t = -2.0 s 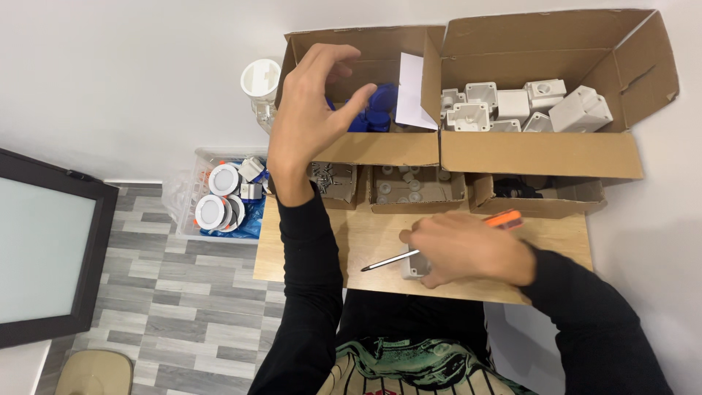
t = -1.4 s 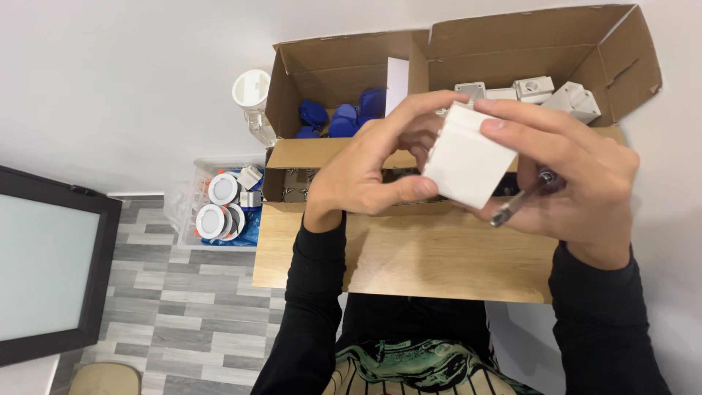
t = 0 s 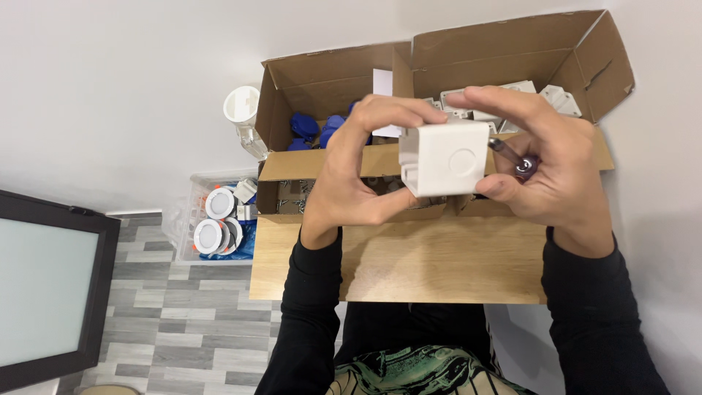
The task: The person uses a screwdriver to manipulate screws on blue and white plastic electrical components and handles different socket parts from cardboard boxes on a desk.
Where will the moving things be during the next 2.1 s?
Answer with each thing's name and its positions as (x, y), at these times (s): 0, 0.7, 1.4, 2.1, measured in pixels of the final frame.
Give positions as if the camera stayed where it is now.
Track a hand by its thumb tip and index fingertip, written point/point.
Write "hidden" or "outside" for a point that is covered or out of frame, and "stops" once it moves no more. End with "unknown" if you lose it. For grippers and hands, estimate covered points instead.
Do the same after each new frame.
orange-handled screwdriver: (519, 162) (545, 143) (532, 183) (592, 154)
white plastic socket housing: (444, 159) (453, 138) (440, 148) (455, 129)
left hand: (436, 179)/(419, 126) (454, 202)/(424, 117) (422, 166)/(432, 92) (448, 159)/(436, 95)
right hand: (484, 185)/(473, 96) (459, 177)/(504, 81) (444, 181)/(488, 114) (493, 175)/(551, 73)

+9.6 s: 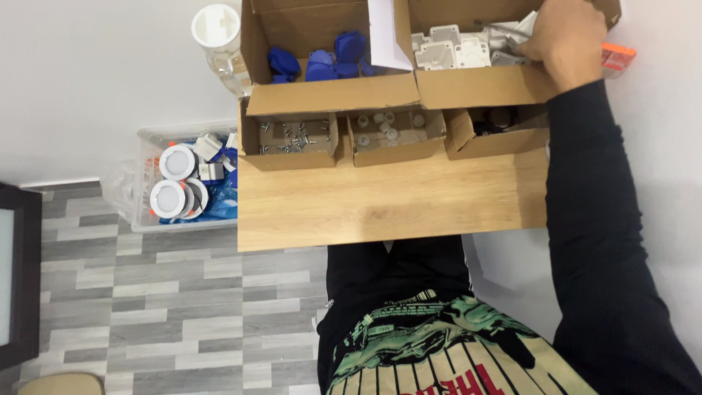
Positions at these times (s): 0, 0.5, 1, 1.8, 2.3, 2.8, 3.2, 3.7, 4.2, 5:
orange-handled screwdriver: (559, 43) (579, 55) (503, 170) (495, 192) (487, 192) (493, 189) stops
white socket with blue lid: hidden hidden hidden hidden (229, 186) (183, 229) (348, 211) (417, 198) stops
translucent round plastic cap: hidden hidden hidden hidden hidden hidden (339, 213) (409, 199) stops
right hand: (517, 51)/(548, 38) (524, 40)/(548, 45) (496, 168)/(491, 182) (468, 183)/(467, 186) (459, 186)/(461, 184) (466, 187)/(475, 182) (464, 200)/(471, 191) (419, 214)/(421, 183) stops

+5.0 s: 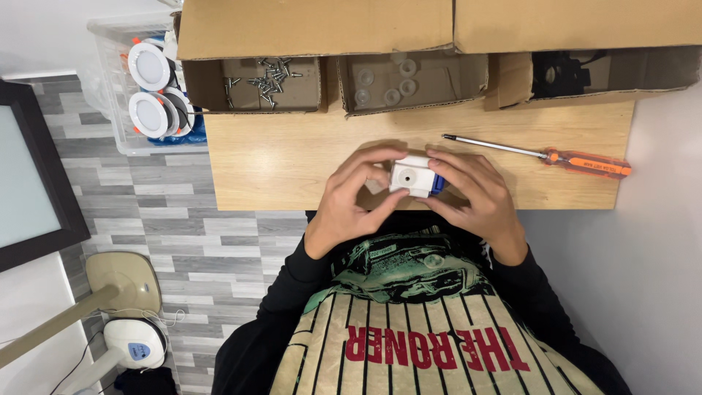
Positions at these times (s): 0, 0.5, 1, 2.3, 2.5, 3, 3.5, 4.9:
orange-handled screwdriver: (537, 154) (537, 154) (537, 154) (535, 164) (535, 176) (520, 180) (508, 181) (502, 185)
white socket with blue lid: (417, 178) (419, 178) (415, 178) (384, 168) (383, 168) (381, 163) stops
translucent round plastic cap: (407, 178) (395, 178) (353, 141) hidden hidden hidden hidden hidden
left hand: (409, 190)/(392, 186) (409, 184)/(405, 163) (367, 159)/(344, 158) (408, 183)/(405, 159) (406, 179)/(403, 159) (400, 176)/(402, 157) stops
right hand: (420, 190)/(429, 160) (419, 189)/(429, 159) (417, 190)/(427, 160) (552, 177)/(570, 168) (554, 194)/(584, 184) (593, 187)/(592, 178) (578, 182)/(572, 177) (547, 195)/(550, 175)

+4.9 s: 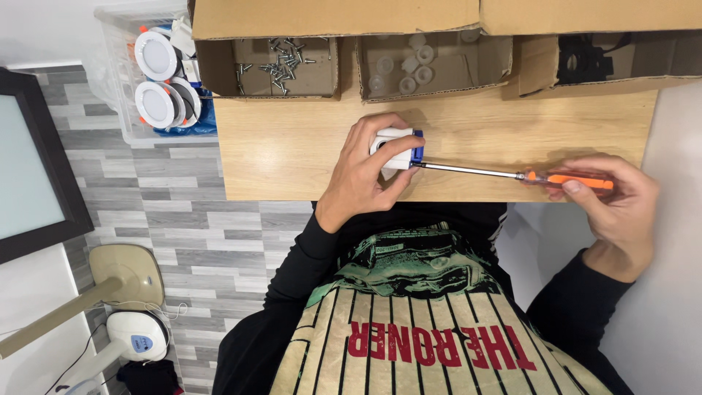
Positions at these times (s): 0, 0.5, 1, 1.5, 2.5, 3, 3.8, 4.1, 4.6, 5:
left hand: (416, 164)/(418, 141) (415, 164)/(418, 141) (418, 165)/(419, 140) (416, 162)/(417, 137) (416, 162)/(417, 136) (417, 162)/(413, 129) stops
right hand: (566, 186)/(569, 165) (582, 169)/(562, 156) (562, 183)/(581, 172) (583, 164)/(574, 156) (558, 186)/(571, 170) (568, 173)/(565, 165) (581, 166)/(568, 161) (565, 186)/(582, 172) (568, 172)/(570, 164) (558, 194)/(580, 185)

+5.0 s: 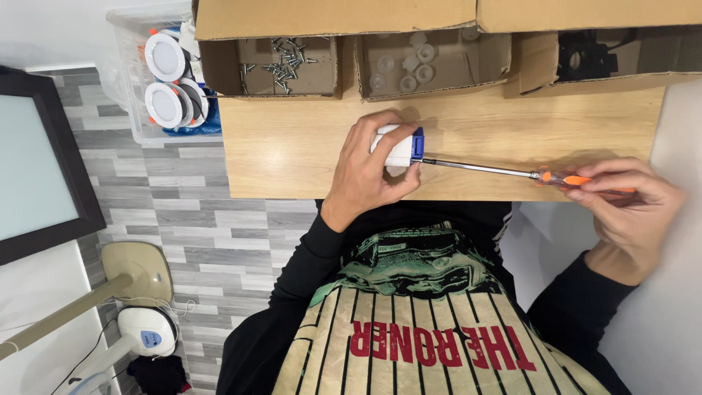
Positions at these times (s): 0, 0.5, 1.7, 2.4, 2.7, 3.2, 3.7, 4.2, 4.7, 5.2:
orange-handled screwdriver: (530, 174) (543, 178) (558, 176) (534, 165) (533, 164) (525, 171) (523, 177) (527, 179) (522, 179) (529, 173)
left hand: (417, 160)/(412, 127) (422, 169)/(413, 158) (424, 175)/(407, 133) (425, 170)/(419, 142) (424, 171)/(422, 141) (425, 178)/(424, 147) stops
right hand: (563, 194)/(585, 185) (588, 198)/(608, 191) (643, 176)/(642, 163) (599, 164)/(611, 158) (599, 163)/(609, 156) (585, 172)/(585, 164) (578, 199)/(584, 165) (570, 191)/(588, 175) (588, 160)/(565, 171) (574, 185)/(590, 171)

